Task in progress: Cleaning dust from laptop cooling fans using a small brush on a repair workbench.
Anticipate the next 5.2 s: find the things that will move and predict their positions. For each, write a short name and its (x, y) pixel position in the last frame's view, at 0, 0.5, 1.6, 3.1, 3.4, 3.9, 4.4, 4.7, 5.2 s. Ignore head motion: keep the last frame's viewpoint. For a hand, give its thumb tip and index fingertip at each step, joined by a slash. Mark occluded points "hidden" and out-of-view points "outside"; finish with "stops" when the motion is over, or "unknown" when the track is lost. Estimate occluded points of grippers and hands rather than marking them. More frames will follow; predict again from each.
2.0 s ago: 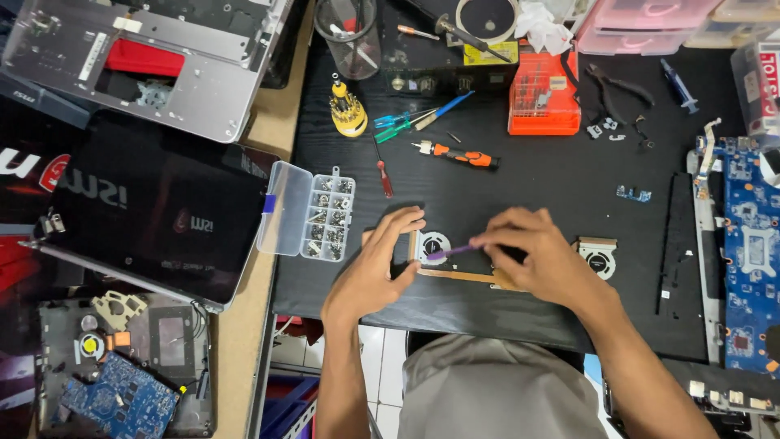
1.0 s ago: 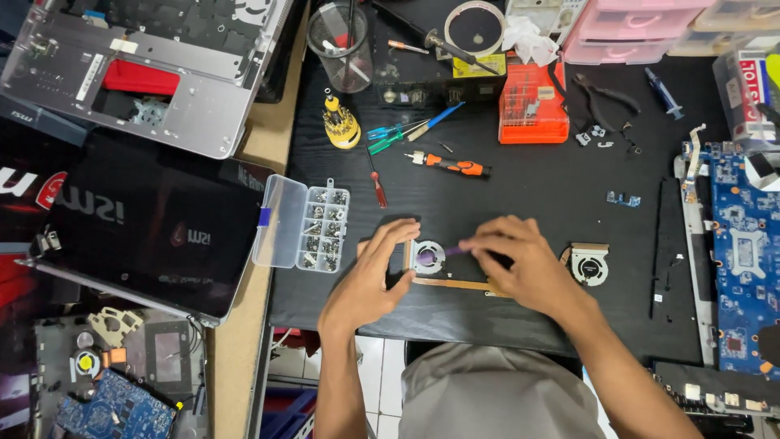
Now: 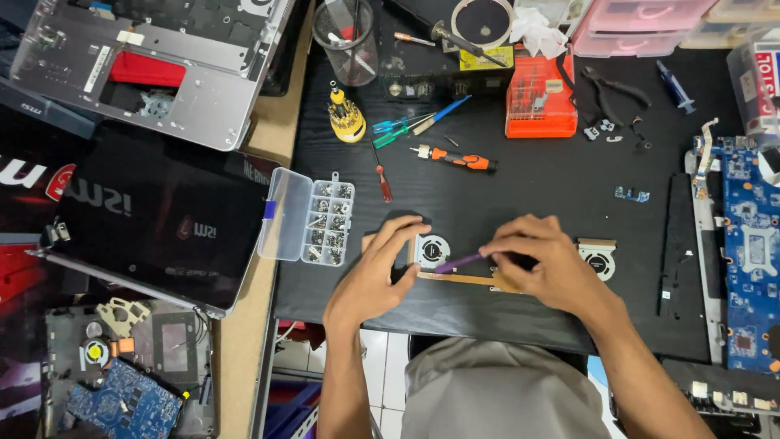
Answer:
purple toothbrush: (485, 254) (486, 241) (537, 283) (579, 291) (578, 282) (631, 267) (662, 255) (652, 267) (641, 273)
left hand: (415, 271)/(429, 232) (415, 270)/(434, 238) (446, 271)/(457, 255) (517, 290)/(523, 270) (519, 289)/(522, 272) (532, 284)/(530, 282) (531, 286)/(527, 279) (532, 282)/(532, 278) (533, 284)/(537, 275)
right hand: (494, 258)/(485, 257) (495, 246)/(486, 244) (551, 293)/(536, 280) (589, 305)/(583, 291) (585, 290)/(583, 281) (633, 279)/(635, 265) (666, 265)/(667, 252) (652, 283)/(650, 266) (649, 287)/(639, 267)

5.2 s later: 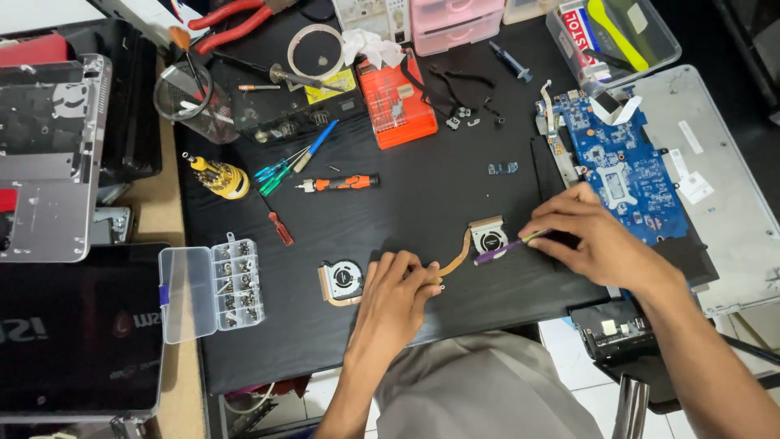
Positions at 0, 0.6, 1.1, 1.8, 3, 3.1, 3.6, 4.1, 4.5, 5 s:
purple toothbrush: (524, 240) (549, 214) (523, 220) (528, 187) (509, 248) (509, 233) (505, 228) (501, 232) (508, 219) (507, 222)
dual cooling fan and heat pipe assembly: (422, 278) (419, 276) (420, 276) (418, 279) (403, 255) stops
left hand: (435, 282)/(438, 272) (435, 282)/(437, 277) (433, 281)/(436, 270) (428, 282)/(434, 276) (410, 264)/(418, 236) (409, 263)/(418, 237) (409, 261)/(419, 235) (410, 261)/(419, 236) (413, 262)/(419, 235) (489, 279)/(475, 236)
right hand: (535, 251)/(521, 236) (558, 235)/(543, 219) (529, 237)/(517, 220) (534, 197)/(522, 180) (521, 258)/(502, 244) (521, 244)/(505, 228) (520, 241)/(502, 228) (513, 244)/(495, 231) (522, 224)/(502, 217) (525, 227)/(501, 219)

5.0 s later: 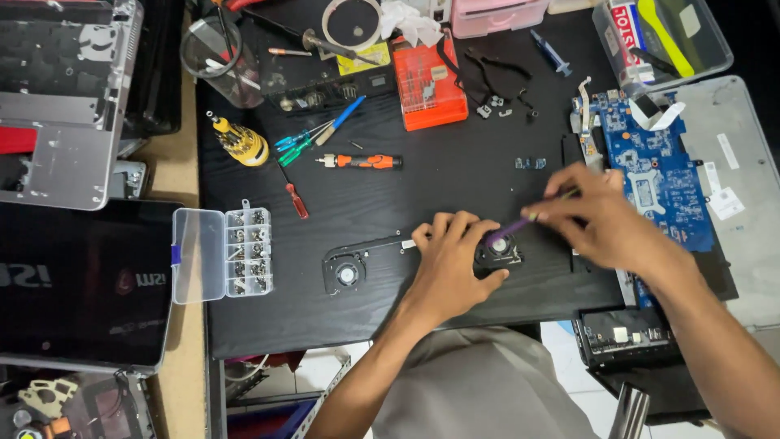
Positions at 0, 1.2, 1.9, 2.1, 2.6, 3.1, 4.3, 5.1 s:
purple toothbrush: (530, 218) (555, 221) (534, 206) (526, 206) (470, 212) (440, 224) (352, 257) (382, 237)
dual cooling fan and heat pipe assembly: (418, 241) (419, 242) (419, 242) (419, 244) (418, 244) (420, 245) (405, 252) (410, 249)
left hand: (506, 274)/(497, 229) (506, 275)/(498, 231) (507, 280)/(496, 232) (506, 279)/(492, 229) (400, 261)/(389, 236) (384, 246)/(391, 244) (351, 303)/(323, 258) (351, 303)/(325, 259)
right hand: (549, 225)/(525, 215) (586, 216)/(552, 221) (561, 204)/(528, 205) (553, 204)/(523, 201) (483, 212)/(463, 207) (451, 226)/(432, 226) (359, 254)/(352, 260) (395, 236)/(384, 237)

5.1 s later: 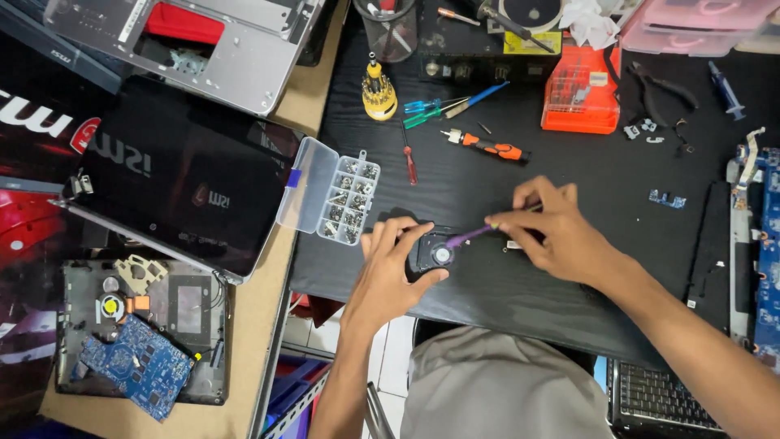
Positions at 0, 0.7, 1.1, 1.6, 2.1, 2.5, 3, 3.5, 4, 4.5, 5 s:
purple toothbrush: (492, 226) (510, 203) (561, 192) (504, 233) (476, 226) (477, 240) (565, 203) outside (761, 372) (705, 307) (775, 363)
dual cooling fan and heat pipe assembly: (524, 245) (526, 246) (525, 247) (526, 249) (529, 247) (529, 246) (525, 247) (520, 248) (517, 242) (529, 242) (573, 249)
left hand: (444, 279)/(432, 229) (447, 277)/(441, 232) (448, 276)/(439, 237) (449, 278)/(438, 228) (448, 279)/(437, 229) (447, 279)/(436, 229) (448, 281)/(437, 230) (526, 254)/(529, 229) (520, 240)/(519, 221) (546, 248)/(543, 223) (615, 259)/(635, 233)
right hand: (506, 229)/(494, 226) (519, 208)/(510, 201) (570, 199)/(559, 188) (513, 238)/(502, 235) (483, 229)/(476, 226) (482, 243)/(475, 241) (574, 208)/(566, 195) outside (714, 339)/(702, 322) (661, 299)/(655, 282) (708, 346)/(678, 323)

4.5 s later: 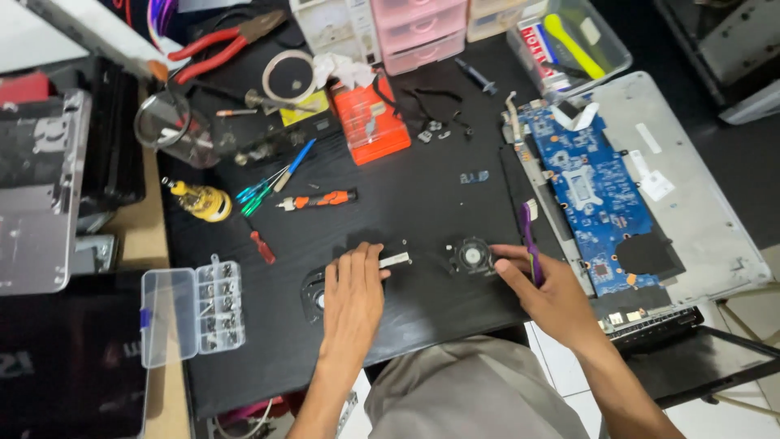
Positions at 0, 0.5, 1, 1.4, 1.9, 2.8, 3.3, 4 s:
purple toothbrush: (533, 252) (595, 273) outside outside outside (529, 254) (438, 264) (426, 265)
dual cooling fan and heat pipe assembly: (395, 260) (435, 246) (678, 179) (687, 185) (681, 186) (655, 175) stops
small blue circuit board: (474, 177) (474, 177) (474, 177) (474, 177) (474, 177) (433, 219) (380, 240) (386, 238)
left hand: (389, 266)/(378, 246) (428, 256)/(428, 229) (474, 256)/(490, 243) (469, 249)/(486, 235) (459, 231)/(472, 218) (435, 220)/(434, 212) (395, 246)/(380, 248) (395, 241)/(383, 245)
right hand: (499, 262)/(494, 248) (545, 285)/(525, 274) (746, 296)/(757, 318) (727, 288)/(751, 309) (726, 279)/(732, 277) (539, 270)/(525, 250) (460, 280)/(437, 261) (428, 288)/(427, 263)

